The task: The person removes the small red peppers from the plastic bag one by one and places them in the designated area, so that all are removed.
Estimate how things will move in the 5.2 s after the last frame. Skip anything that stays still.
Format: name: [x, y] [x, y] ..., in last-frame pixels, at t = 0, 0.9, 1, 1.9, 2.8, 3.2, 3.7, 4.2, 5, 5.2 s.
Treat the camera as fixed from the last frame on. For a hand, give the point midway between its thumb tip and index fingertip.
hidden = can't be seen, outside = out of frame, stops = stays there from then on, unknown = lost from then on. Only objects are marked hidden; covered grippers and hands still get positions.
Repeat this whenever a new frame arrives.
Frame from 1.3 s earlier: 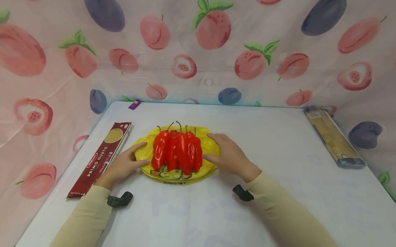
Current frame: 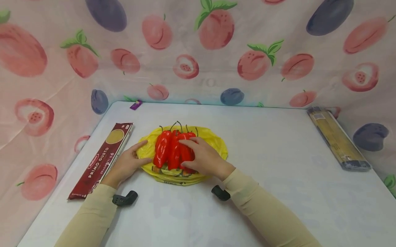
small red pepper: [185, 150] [188, 146] [193, 144] [247, 131] [290, 141] [304, 143] [314, 146] [320, 147] [322, 145] [322, 144]
right hand: [182, 153] [188, 149] [193, 145] [248, 131] [290, 139] [305, 143] [318, 147] [325, 148] [322, 140] [312, 136]

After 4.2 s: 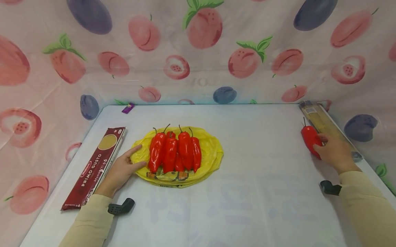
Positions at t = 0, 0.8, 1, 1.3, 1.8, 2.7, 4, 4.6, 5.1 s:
right hand: [318, 142] [315, 134] [305, 131] [288, 128] [258, 129] [205, 138] [187, 144] [183, 144] [180, 144]

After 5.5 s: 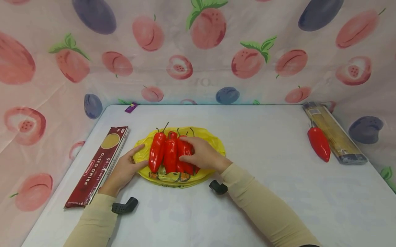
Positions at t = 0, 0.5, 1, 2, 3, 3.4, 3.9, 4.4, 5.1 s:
small red pepper: [185, 152] [186, 150] [213, 141] [268, 137] [302, 143] [306, 144] stops
right hand: [181, 148] [184, 149] [210, 139] [265, 135] [299, 139] [305, 140] [307, 142] [308, 141] [308, 123]

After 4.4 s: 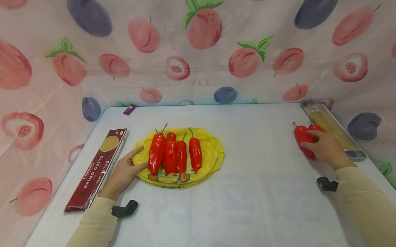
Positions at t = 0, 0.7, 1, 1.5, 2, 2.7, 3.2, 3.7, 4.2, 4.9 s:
right hand: [306, 139] [306, 121] [282, 123] [230, 139] [193, 153] [173, 157] [169, 156] [166, 155] [165, 155] [163, 155]

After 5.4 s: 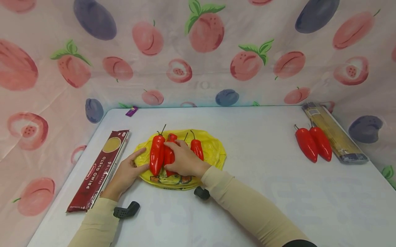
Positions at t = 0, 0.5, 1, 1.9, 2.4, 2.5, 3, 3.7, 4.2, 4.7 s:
small red pepper: [170, 157] [171, 156] [175, 153] [199, 139] [228, 136] [234, 136] [257, 141] [278, 148] [281, 149] [285, 147]
right hand: [166, 155] [168, 152] [173, 148] [196, 133] [226, 129] [231, 130] [254, 135] [274, 142] [278, 146] [284, 144]

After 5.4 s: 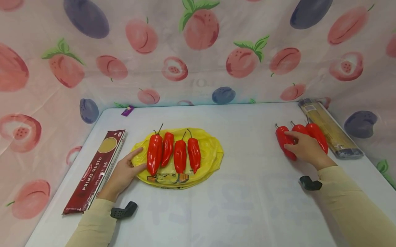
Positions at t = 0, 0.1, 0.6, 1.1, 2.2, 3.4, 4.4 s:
right hand: [285, 140] [286, 140] [285, 140] [285, 139] [258, 127] [169, 149] [156, 150]

